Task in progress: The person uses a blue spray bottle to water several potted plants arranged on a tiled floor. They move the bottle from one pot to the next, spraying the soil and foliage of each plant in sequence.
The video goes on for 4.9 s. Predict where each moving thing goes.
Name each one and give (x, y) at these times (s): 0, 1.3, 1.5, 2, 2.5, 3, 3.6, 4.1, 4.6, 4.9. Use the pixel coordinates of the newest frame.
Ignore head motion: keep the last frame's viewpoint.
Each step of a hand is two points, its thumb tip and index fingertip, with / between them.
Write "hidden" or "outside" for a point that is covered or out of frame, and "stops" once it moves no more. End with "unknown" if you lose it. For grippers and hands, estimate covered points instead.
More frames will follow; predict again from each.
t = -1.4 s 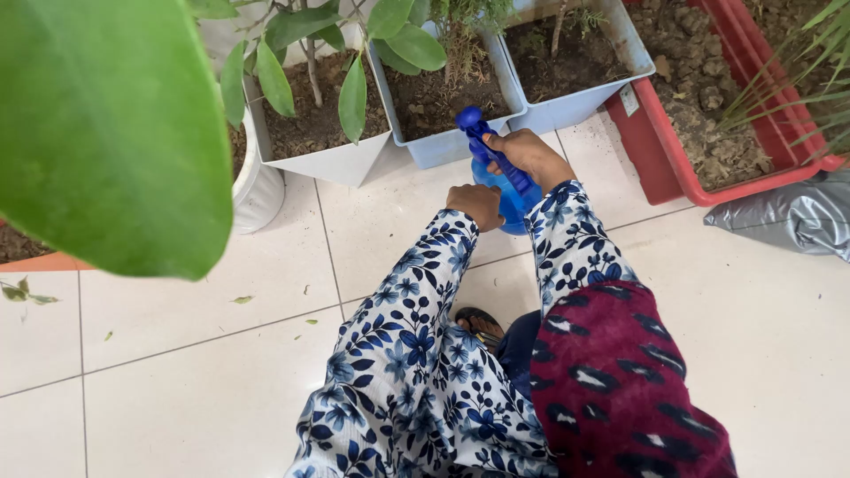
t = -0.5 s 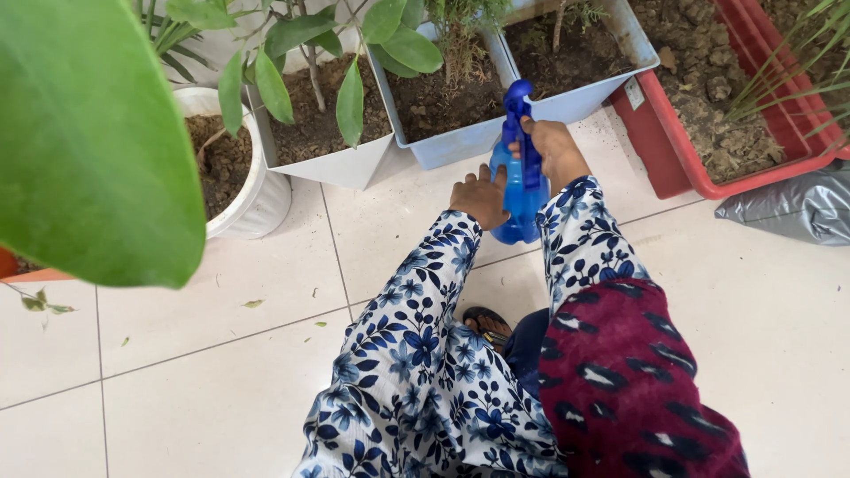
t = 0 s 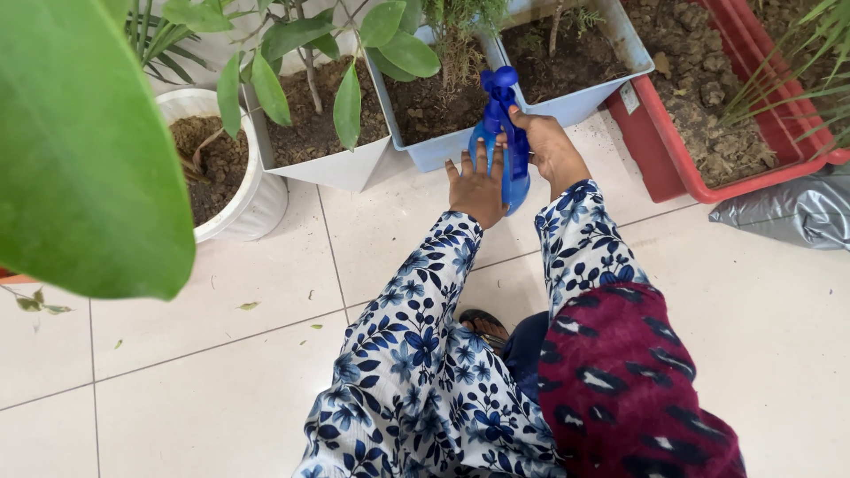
left hand: (506, 208)/(496, 144) (506, 215)/(494, 163) (506, 216)/(494, 165) (504, 216)/(494, 169) (504, 218)/(494, 186) (503, 219)/(493, 184) (505, 219)/(494, 191) stops
right hand: (511, 105)/(502, 122) (504, 115)/(501, 136) (503, 117)/(501, 138) (499, 121)/(499, 141) (496, 122)/(498, 142) (506, 112)/(504, 134) (506, 107)/(503, 128) (501, 117)/(500, 137) stops

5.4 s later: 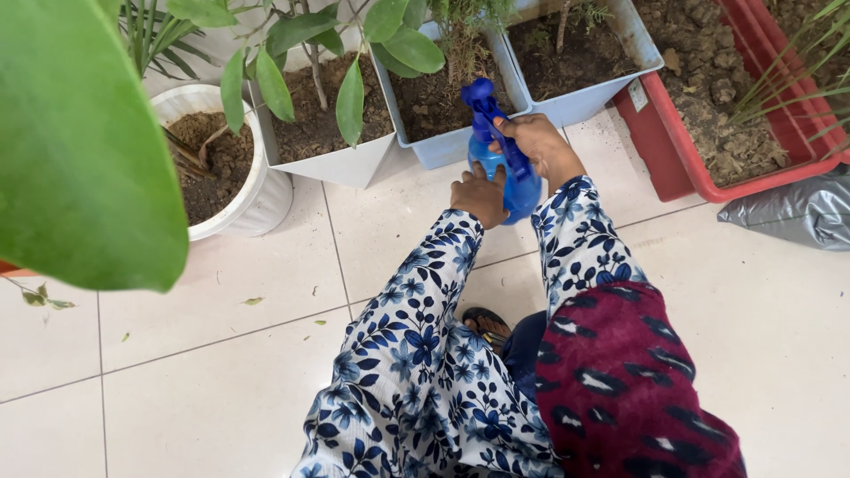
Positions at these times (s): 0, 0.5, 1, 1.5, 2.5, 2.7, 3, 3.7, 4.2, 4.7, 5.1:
blue spray bottle: (501, 157) (461, 158) (488, 151) (481, 147) (436, 166) (439, 167) (449, 167) (463, 174) (464, 182) (478, 195) (503, 190)
left hand: (505, 216)/(497, 164) (471, 213)/(443, 159) (460, 195)/(433, 170) (455, 199)/(430, 164) (458, 205)/(431, 170) (456, 203)/(431, 173) (460, 207)/(439, 176) (470, 208)/(450, 167) (465, 211)/(450, 178) (472, 218)/(460, 190) (490, 216)/(480, 171)
right hand: (496, 116)/(492, 132) (438, 119)/(437, 140) (410, 126)/(438, 135) (416, 126)/(427, 138) (421, 117)/(430, 149) (426, 120)/(430, 143) (437, 115)/(439, 140) (453, 124)/(452, 142) (443, 140)/(448, 157) (456, 147)/(462, 164) (497, 132)/(497, 149)

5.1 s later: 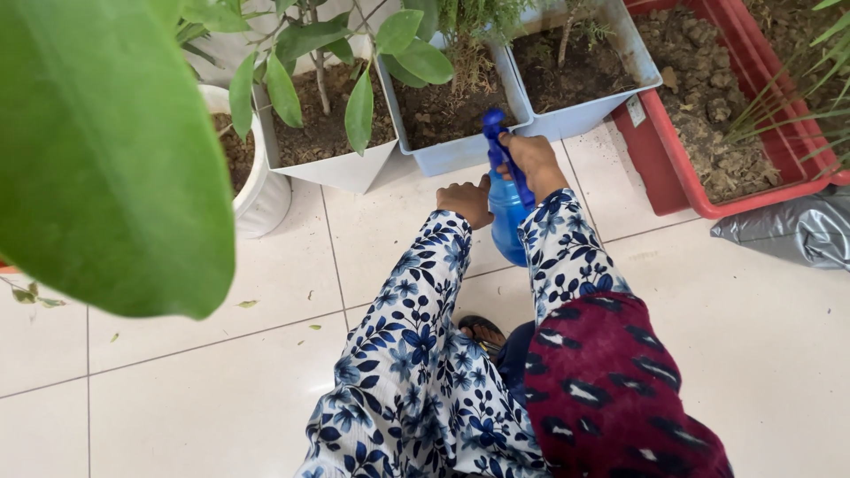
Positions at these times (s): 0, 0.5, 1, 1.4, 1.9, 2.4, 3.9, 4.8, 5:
blue spray bottle: (507, 194) (523, 180) (507, 152) (495, 150) (499, 153) (510, 159) (429, 185) (454, 165) (472, 164)
left hand: (494, 219)/(485, 174) (503, 220)/(498, 171) (499, 219)/(494, 165) (498, 218)/(491, 165) (497, 219)/(492, 166) (501, 221)/(498, 162) (433, 228)/(421, 176) (454, 210)/(445, 157) (470, 209)/(461, 157)
right hand: (503, 136)/(502, 153) (524, 124)/(521, 143) (510, 107)/(505, 128) (497, 111)/(492, 129) (519, 100)/(507, 124) (516, 107)/(508, 132) (407, 146)/(409, 161) (446, 118)/(444, 136) (466, 115)/(462, 135)

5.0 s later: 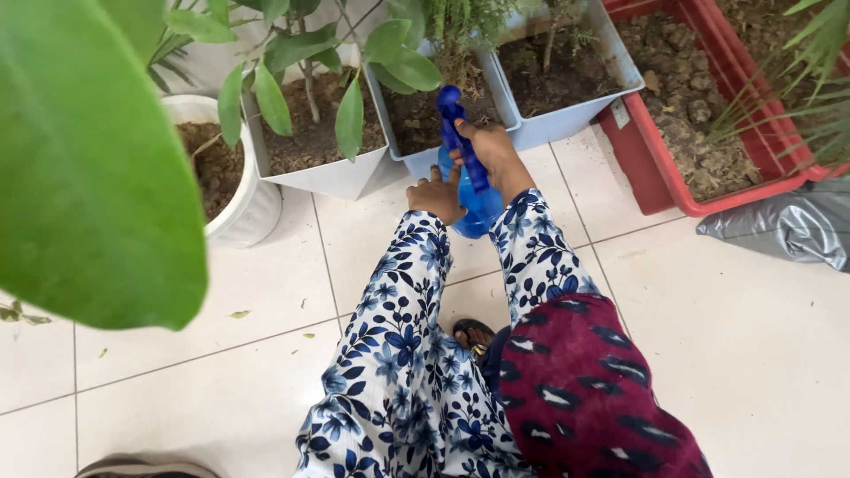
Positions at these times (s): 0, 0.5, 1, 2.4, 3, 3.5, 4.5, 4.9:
blue spray bottle: (466, 170) (495, 171) (506, 176) (489, 188) stops
left hand: (465, 215)/(455, 163) (498, 215)/(487, 162) (506, 218)/(495, 169) (491, 221)/(476, 183) (494, 223)/(482, 186) (493, 223)/(480, 195) stops
right hand: (459, 123)/(456, 142) (491, 122)/(488, 142) (499, 131)/(494, 148) (477, 144)/(478, 159) (480, 140)/(481, 161) (478, 142)/(482, 162) (474, 147)/(479, 166) (472, 146)/(480, 164)

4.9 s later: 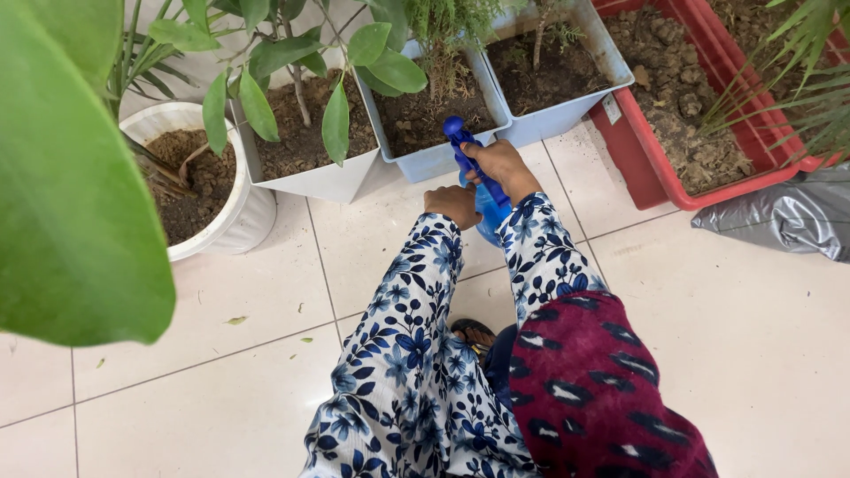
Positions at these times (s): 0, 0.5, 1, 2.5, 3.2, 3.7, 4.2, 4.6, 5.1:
left hand: (479, 220)/(468, 190) (480, 220)/(469, 190) (481, 221)/(475, 171) (482, 218)/(475, 175) (483, 218)/(474, 176) (484, 219)/(476, 176) (486, 224)/(487, 167) (479, 231)/(485, 171) (460, 230)/(466, 172)
right hand: (463, 145)/(471, 162) (464, 146)/(472, 165) (480, 131)/(477, 151) (493, 123)/(490, 147) (488, 126)/(488, 149) (488, 132)/(486, 147) (491, 128)/(486, 145) (487, 133)/(484, 154) (464, 139)/(462, 155)

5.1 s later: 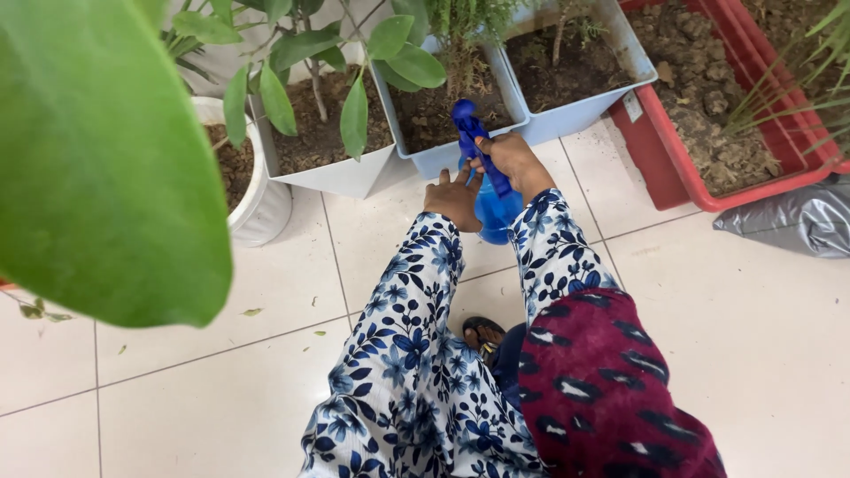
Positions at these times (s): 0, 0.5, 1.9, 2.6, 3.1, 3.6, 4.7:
blue spray bottle: (489, 178) (455, 175) (478, 182) (493, 198) (517, 181) (505, 162) (499, 183)
left hand: (471, 228)/(478, 170) (448, 230)/(445, 167) (476, 226)/(469, 170) (483, 228)/(472, 182) (490, 225)/(481, 180) (483, 225)/(476, 179) (480, 222)/(470, 184)
right hand: (476, 136)/(474, 153) (440, 137)/(438, 152) (472, 135)/(468, 153) (477, 148)/(477, 163) (515, 129)/(509, 145) (510, 113)/(501, 129) (490, 133)/(487, 153)

